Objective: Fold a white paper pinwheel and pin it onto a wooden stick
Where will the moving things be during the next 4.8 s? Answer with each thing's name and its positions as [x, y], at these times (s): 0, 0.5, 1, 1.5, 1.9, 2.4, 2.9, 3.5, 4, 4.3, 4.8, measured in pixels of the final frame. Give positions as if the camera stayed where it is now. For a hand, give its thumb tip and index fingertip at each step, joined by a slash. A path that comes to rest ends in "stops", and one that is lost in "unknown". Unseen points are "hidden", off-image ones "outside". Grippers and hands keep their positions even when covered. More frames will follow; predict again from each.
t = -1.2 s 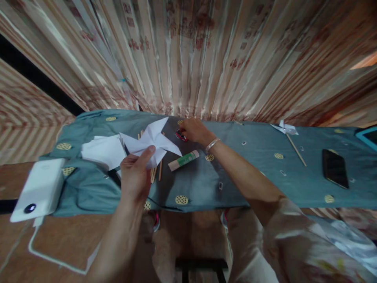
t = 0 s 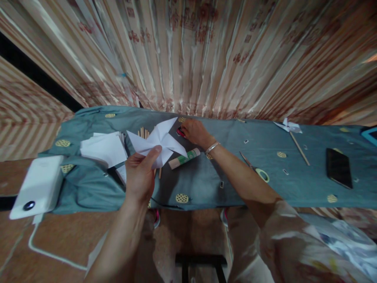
white paper pinwheel: [158, 145] [161, 144] [176, 146] [202, 146] [208, 150] [211, 152] [219, 153] [219, 156] stops
left hand: [163, 147]/[160, 150] [166, 146]/[164, 149] [182, 149]/[178, 148] [204, 150]/[201, 149] [211, 152]/[207, 150] [215, 155]/[209, 153] [222, 158]/[222, 155] [226, 160]/[223, 158] [225, 161]/[222, 160] [224, 161]/[222, 160] [229, 163]/[224, 163]
right hand: [183, 128]/[182, 131] [186, 127]/[183, 129] [210, 153]/[208, 156] [223, 160]/[218, 160] [220, 160]/[217, 162] [226, 163]/[222, 164] [230, 162]/[227, 163] [226, 162]/[226, 162] [225, 162]/[226, 163] [226, 163]/[227, 164] [227, 164]/[228, 166]

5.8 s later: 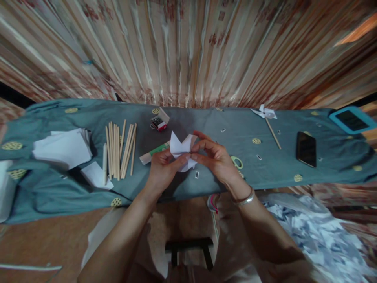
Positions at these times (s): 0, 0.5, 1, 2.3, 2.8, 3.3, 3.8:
left hand: [193, 155]/[189, 153] [192, 155]/[188, 153] [189, 154]/[188, 153] [185, 154]/[184, 150] [187, 155]/[184, 153] [186, 152]/[184, 150] [190, 154]/[186, 152]
right hand: [191, 156]/[194, 152] [190, 156]/[195, 132] [189, 154]/[194, 135] [187, 155]/[192, 137] stops

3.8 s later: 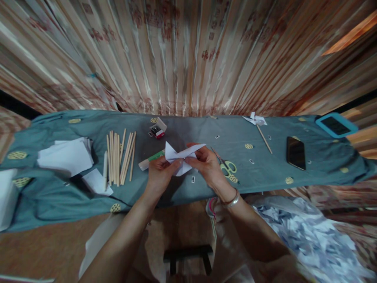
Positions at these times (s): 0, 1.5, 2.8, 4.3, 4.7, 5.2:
white paper pinwheel: [183, 157] [178, 158] [191, 160] [185, 202] [184, 195] [181, 184]
wooden stick: hidden hidden [127, 150] hidden [182, 195] [183, 199]
left hand: [185, 160]/[182, 158] [181, 160]/[178, 157] [128, 158]/[129, 154] unknown
right hand: [185, 160]/[188, 147] [179, 161]/[182, 152] [194, 162]/[196, 152] [191, 203]/[188, 197] [191, 193]/[188, 188] [190, 184]/[184, 177]

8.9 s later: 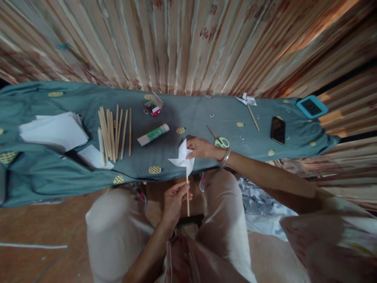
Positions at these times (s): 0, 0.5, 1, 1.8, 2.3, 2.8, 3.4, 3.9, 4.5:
white paper pinwheel: [186, 159] [185, 158] [185, 158] [185, 158] [185, 158] [188, 157] [191, 145] [197, 126] [192, 123]
metal thumbtack: hidden hidden hidden hidden hidden [188, 157] [191, 145] [198, 126] [192, 123]
wooden stick: [188, 187] [190, 187] [191, 187] [187, 187] [186, 188] [185, 187] [187, 179] [190, 158] [187, 153]
left hand: [192, 185]/[189, 183] [194, 184]/[192, 184] [194, 185]/[193, 185] [191, 185]/[189, 185] [190, 186]/[188, 185] [189, 186]/[187, 184] [193, 175]/[189, 175] [197, 155]/[192, 156] [194, 151]/[189, 151]

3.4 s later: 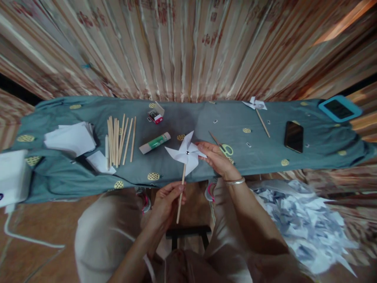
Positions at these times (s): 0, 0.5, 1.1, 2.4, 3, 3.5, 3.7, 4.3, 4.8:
white paper pinwheel: [187, 153] [194, 134] [190, 131] [186, 126] [192, 129] [194, 130] [194, 130] [189, 129] [198, 133]
metal thumbtack: [188, 153] [195, 134] [190, 131] [186, 126] [192, 129] [194, 130] [194, 130] [189, 129] [198, 133]
wooden stick: [182, 189] [185, 167] [185, 161] [182, 155] [185, 157] [186, 159] [187, 159] [184, 158] [185, 161]
left hand: [187, 186]/[186, 185] [192, 165]/[189, 165] [190, 159]/[187, 160] [187, 154]/[184, 153] [190, 157]/[187, 156] [192, 158]/[188, 157] [192, 159]/[188, 157] [189, 157]/[186, 156] [190, 161]/[188, 160]
right hand: [197, 147]/[194, 147] [207, 139]/[202, 140] [200, 140]/[200, 137] [196, 141]/[195, 145] [204, 131]/[201, 137] [202, 139]/[201, 140] [200, 140]/[200, 142] [211, 138]/[204, 143] [212, 131]/[211, 132]

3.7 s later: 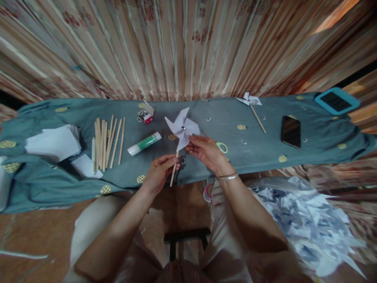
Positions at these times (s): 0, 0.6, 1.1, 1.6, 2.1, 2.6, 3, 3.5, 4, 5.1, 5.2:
white paper pinwheel: [183, 128] [178, 127] [186, 131] [185, 131] [187, 132] [190, 133] [190, 134] [187, 136] [188, 143] [175, 152] [175, 151]
metal thumbtack: [183, 128] [178, 127] [186, 131] [185, 130] [187, 132] [190, 133] [190, 134] [187, 136] hidden [175, 153] [174, 154]
left hand: [181, 159]/[179, 157] [178, 157]/[176, 156] [180, 162]/[179, 160] [180, 161]/[179, 159] [182, 162]/[179, 160] [182, 163]/[180, 162] [181, 160]/[179, 161] [181, 157]/[179, 158] [167, 147]/[172, 146] [177, 155]/[175, 154] [176, 154]/[175, 154]
right hand: [188, 138]/[189, 140] [198, 135]/[193, 141] [201, 128]/[201, 130] [197, 131]/[198, 134] [195, 131]/[197, 133] [190, 136]/[193, 133] [190, 136]/[193, 135] [187, 138]/[190, 138] [189, 144]/[189, 142] [174, 156]/[177, 149] [174, 155]/[180, 148]

